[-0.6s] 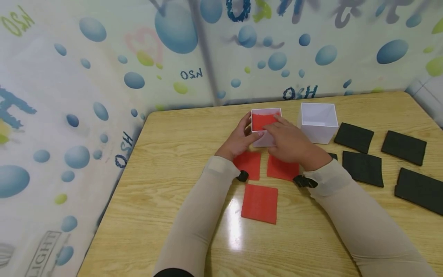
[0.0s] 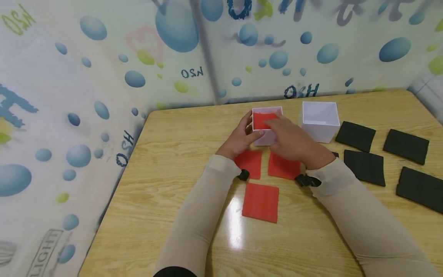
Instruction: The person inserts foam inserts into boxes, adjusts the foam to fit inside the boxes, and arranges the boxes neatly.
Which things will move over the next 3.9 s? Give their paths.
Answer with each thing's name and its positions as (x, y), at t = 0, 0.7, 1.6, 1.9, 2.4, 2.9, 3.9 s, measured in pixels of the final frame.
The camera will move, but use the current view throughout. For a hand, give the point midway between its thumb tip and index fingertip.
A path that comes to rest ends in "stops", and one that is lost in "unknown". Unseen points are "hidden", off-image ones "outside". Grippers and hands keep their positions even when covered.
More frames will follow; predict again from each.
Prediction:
right hand: (265, 134) (260, 145) (270, 204) (271, 213) stops

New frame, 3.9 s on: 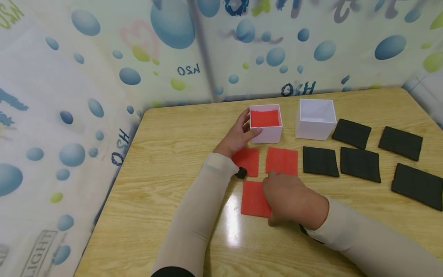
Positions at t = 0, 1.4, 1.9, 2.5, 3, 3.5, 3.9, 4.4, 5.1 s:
red foam square: (258, 199) (262, 196) (264, 192) (259, 175) (258, 149) (262, 135) (264, 118) (265, 112) (265, 113)
right hand: (266, 209) (271, 196) (271, 191) (267, 171) (266, 149) (271, 136) (274, 119) (273, 111) (272, 112)

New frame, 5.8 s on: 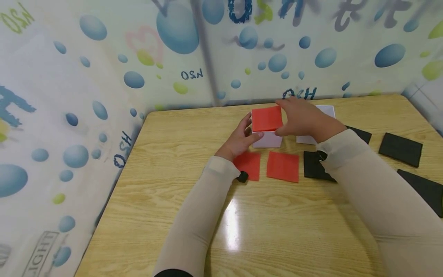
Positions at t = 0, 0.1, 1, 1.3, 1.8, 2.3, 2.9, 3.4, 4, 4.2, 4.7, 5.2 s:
right hand: (272, 118) (272, 118) (263, 138) (262, 136) (259, 135) (259, 134) (259, 131) (259, 133) (259, 137) stops

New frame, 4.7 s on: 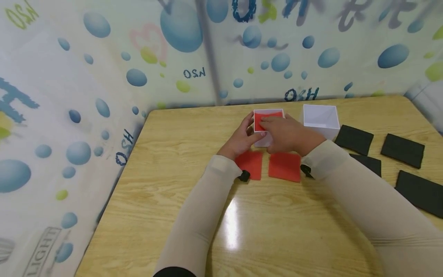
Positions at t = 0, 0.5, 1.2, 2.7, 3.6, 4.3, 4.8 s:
right hand: (260, 137) (260, 138) (259, 136) (252, 168) stops

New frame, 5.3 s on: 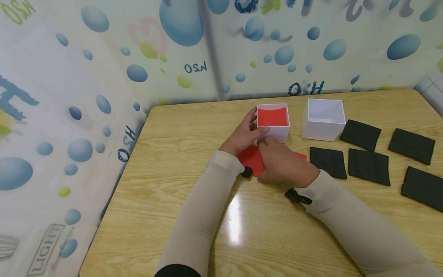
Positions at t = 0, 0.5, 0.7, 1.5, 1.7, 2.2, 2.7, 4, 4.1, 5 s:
red foam square: (253, 160) (253, 160) (252, 160) (252, 159) (253, 158) (260, 157) (268, 157) (277, 125) (277, 123) (276, 111)
right hand: (254, 164) (252, 163) (251, 163) (254, 165) (256, 162) (263, 160) (265, 157) (279, 124) (279, 122) (276, 110)

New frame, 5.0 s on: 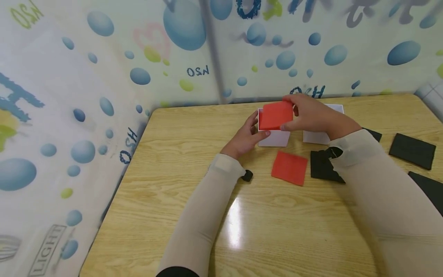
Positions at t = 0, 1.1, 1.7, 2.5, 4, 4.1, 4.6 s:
right hand: (277, 113) (272, 113) (274, 130) (270, 138) (291, 155) (293, 159) (294, 173)

